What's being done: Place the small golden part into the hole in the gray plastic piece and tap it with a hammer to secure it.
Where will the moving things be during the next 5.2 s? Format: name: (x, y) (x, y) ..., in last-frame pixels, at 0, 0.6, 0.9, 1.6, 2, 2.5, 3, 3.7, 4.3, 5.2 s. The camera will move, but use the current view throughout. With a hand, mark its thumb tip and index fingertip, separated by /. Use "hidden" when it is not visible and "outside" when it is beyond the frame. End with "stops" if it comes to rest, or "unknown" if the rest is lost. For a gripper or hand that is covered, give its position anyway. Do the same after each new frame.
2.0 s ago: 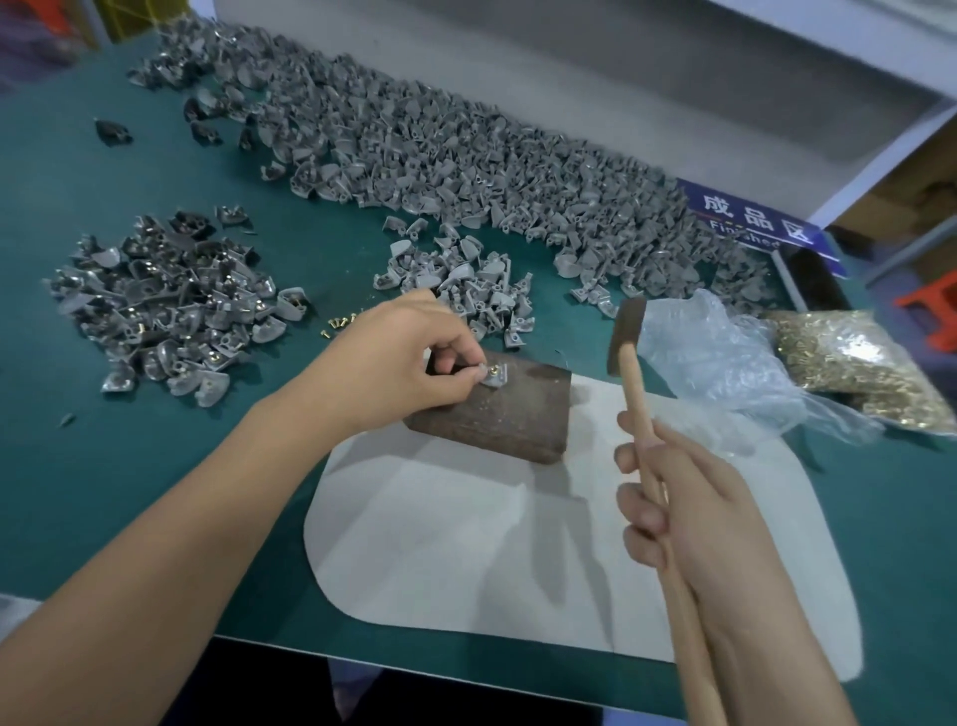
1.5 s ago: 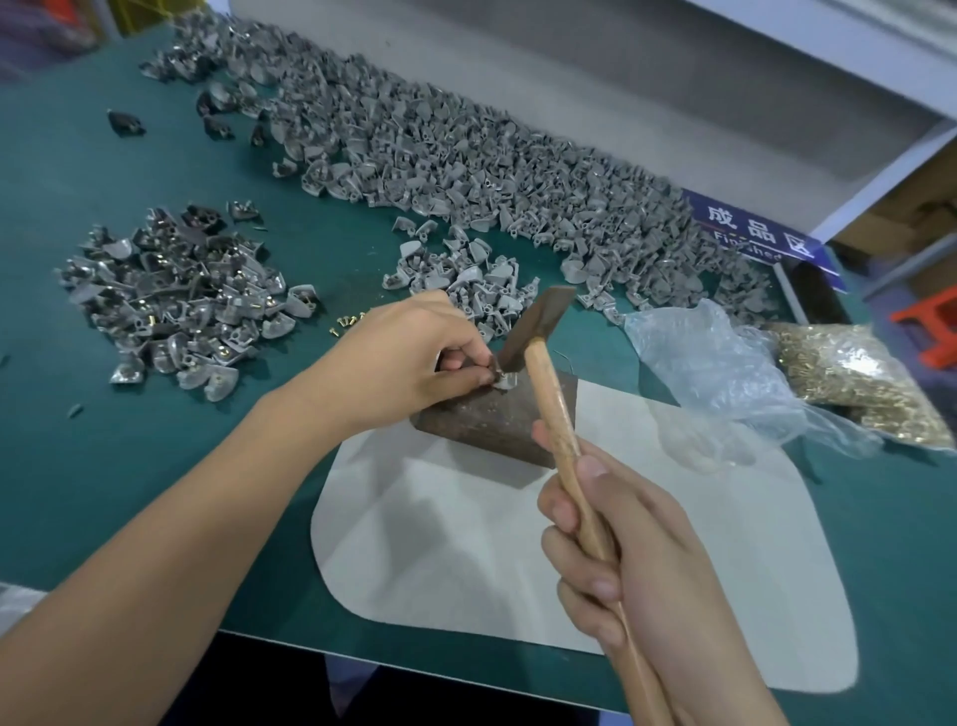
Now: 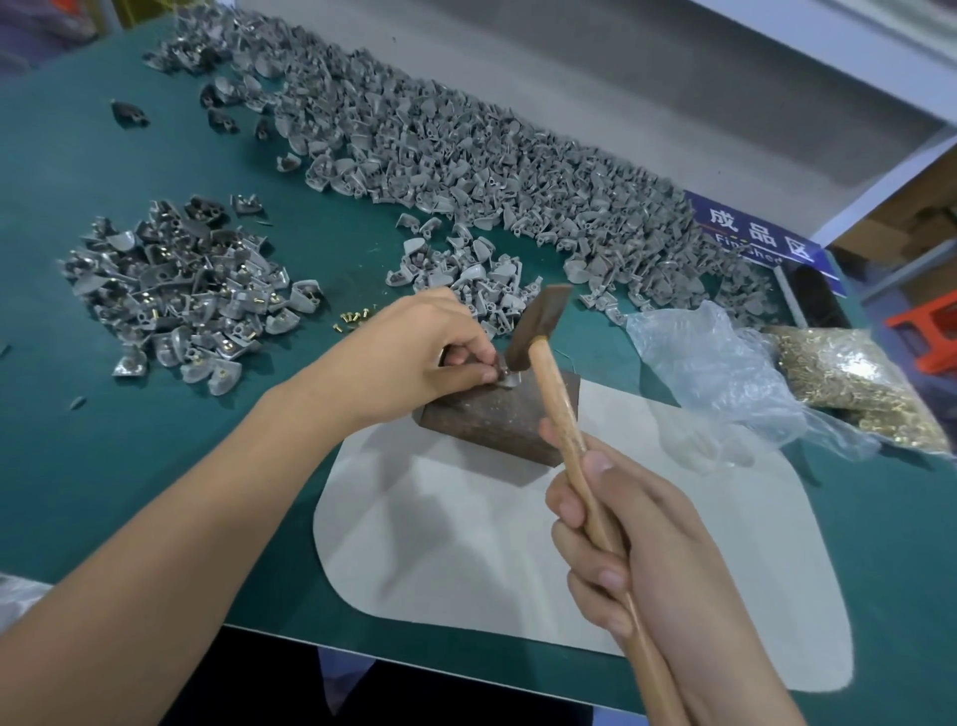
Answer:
right hand: (573, 453)/(534, 430) (578, 460)/(527, 430) (592, 459)/(537, 424) (593, 461)/(536, 446) (590, 461)/(535, 426) (579, 463)/(523, 454) (578, 454)/(536, 429) (576, 464)/(521, 445) (576, 466)/(525, 468) (581, 465)/(531, 465)

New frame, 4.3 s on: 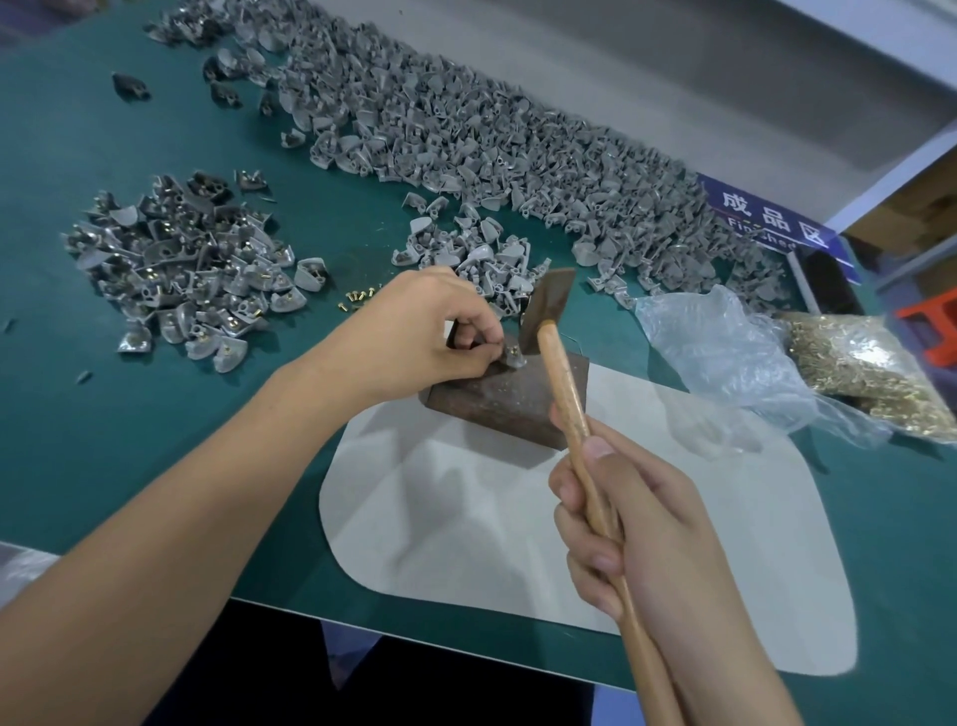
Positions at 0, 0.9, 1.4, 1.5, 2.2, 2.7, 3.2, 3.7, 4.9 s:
wooden-handled hammer: (576, 431) (579, 428) (643, 463) (637, 477) (627, 441) stops
small gray plastic piece: (511, 356) (511, 356) (502, 323) (490, 312) (276, 258) (309, 274) stops
left hand: (495, 352)/(498, 351) (494, 350)/(498, 349) (505, 326)/(503, 332) (497, 311)/(496, 324) (284, 283)/(304, 283) (278, 303)/(249, 253) (348, 302)/(343, 304) (443, 272)/(426, 269) (423, 276)/(427, 273)
right hand: (585, 446)/(533, 447) (590, 445)/(540, 445) (632, 446)/(611, 450) (634, 459)/(616, 465) (381, 326)/(358, 389) (464, 284)/(475, 329) (463, 292)/(453, 283) (472, 290)/(450, 268) (541, 261)/(516, 297)

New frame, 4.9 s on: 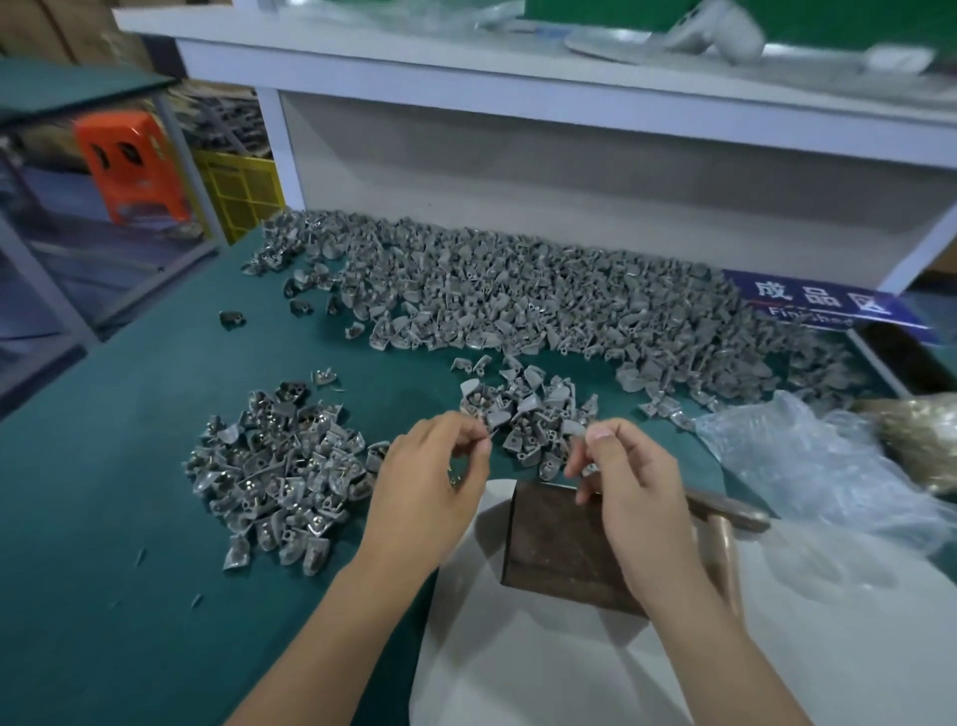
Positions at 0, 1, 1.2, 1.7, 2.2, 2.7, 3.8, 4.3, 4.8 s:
left hand: (480, 446)/(483, 443) (541, 390)/(525, 365) (531, 378)/(537, 366) (485, 460)/(474, 415) (535, 399)/(527, 414) (525, 422)/(538, 404) (537, 429)/(542, 409) (537, 436)/(549, 416) (537, 445)/(539, 429)
right hand: (590, 427)/(572, 463) (658, 408)/(641, 438) (645, 412)/(629, 441) (628, 411)/(612, 445) (611, 403)/(600, 425) (570, 434)/(564, 423) (569, 428)/(566, 428) (560, 437)/(556, 430) (555, 442)/(551, 438)

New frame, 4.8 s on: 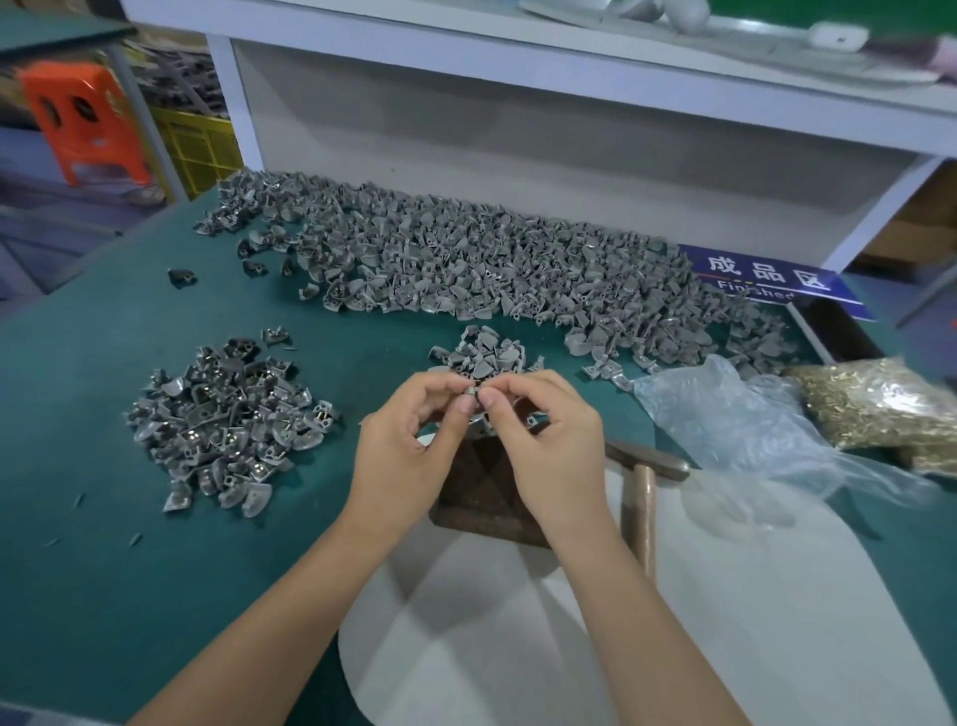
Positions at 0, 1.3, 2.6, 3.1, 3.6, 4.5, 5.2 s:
wooden-handled hammer: (643, 546) (643, 546) (643, 546) (666, 574) (581, 512) (563, 530) (617, 525)
small gray plastic piece: (474, 395) (502, 419) (501, 454) (509, 451) (528, 465) stops
small golden rivet: hidden (506, 419) (506, 455) (513, 449) (531, 463) hidden (532, 460)
left hand: (467, 394)/(469, 379) (495, 422)/(501, 411) (488, 455)/(489, 451) (496, 446)/(497, 446) (510, 464)/(509, 458) (510, 465)/(509, 461) (519, 463)/(518, 458)
right hand: (488, 394)/(483, 389) (517, 424)/(511, 421) (585, 397)/(570, 388) (652, 513)/(653, 533) (589, 500)/(551, 483) (576, 532)/(538, 498) (619, 514)/(596, 490)

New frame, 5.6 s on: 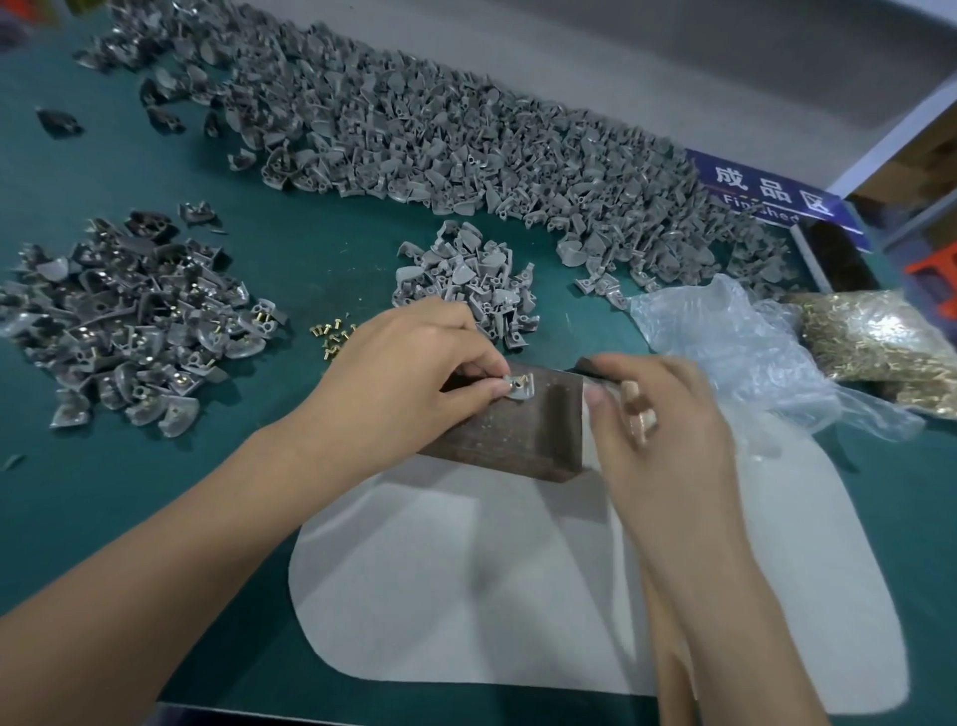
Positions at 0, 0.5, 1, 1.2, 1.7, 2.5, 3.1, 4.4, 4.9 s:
small gray plastic piece: (519, 386) (514, 369) (514, 329) (510, 336) stops
left hand: (510, 381)/(511, 374) (502, 365)/(500, 358) (498, 332)/(501, 310) (501, 345)/(506, 324) (501, 345)/(508, 328) (500, 347)/(506, 331) (501, 348)/(506, 329) (503, 344)/(512, 327) (515, 348)/(517, 321)
right hand: (595, 394)/(595, 361) (517, 360)/(515, 363) (546, 324)/(541, 319) (534, 340)/(528, 334) (530, 337)/(528, 329) (529, 345)/(522, 339) (527, 349)/(525, 345) (530, 350)/(526, 356) (532, 348)/(529, 336)

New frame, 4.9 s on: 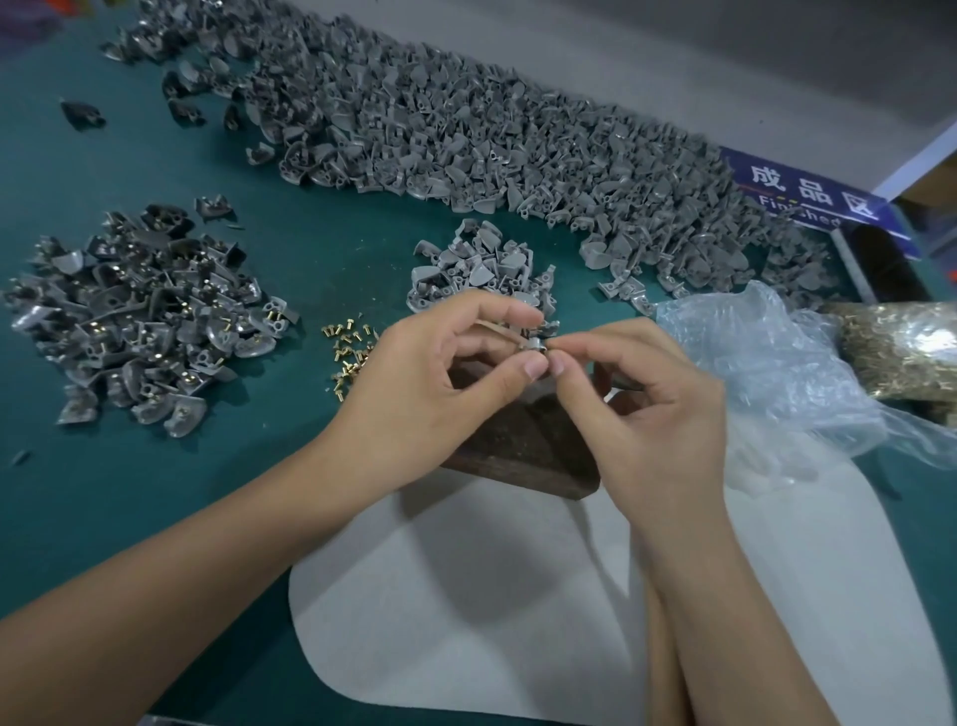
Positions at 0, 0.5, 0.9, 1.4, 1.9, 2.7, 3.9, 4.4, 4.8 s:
wooden-handled hammer: (661, 636) (661, 636) (661, 514) (630, 512) (628, 503) (622, 507) (688, 492) (688, 409) (688, 409)
small gray plastic piece: (535, 347) (539, 359) (534, 392) (534, 394) (534, 393) (528, 391) (533, 388) (520, 365) (521, 350)
small golden rivet: (543, 349) (544, 357) (539, 391) (538, 392) (538, 391) (533, 391) (524, 405) (524, 405) hidden
left hand: (533, 357)/(537, 329) (525, 359)/(530, 351) (523, 390)/(529, 381) (522, 386)/(524, 382) (522, 389)/(525, 384) (518, 387)/(525, 382) (521, 381)/(526, 375) (497, 360)/(503, 352) (502, 351)/(509, 341)
right hand: (552, 358)/(549, 345) (563, 353)/(556, 335) (635, 500)/(664, 483) (623, 529)/(590, 487) (661, 558)/(595, 486) (651, 550)/(592, 482) (673, 516)/(672, 457) (532, 409)/(534, 387) (568, 363)/(559, 366)

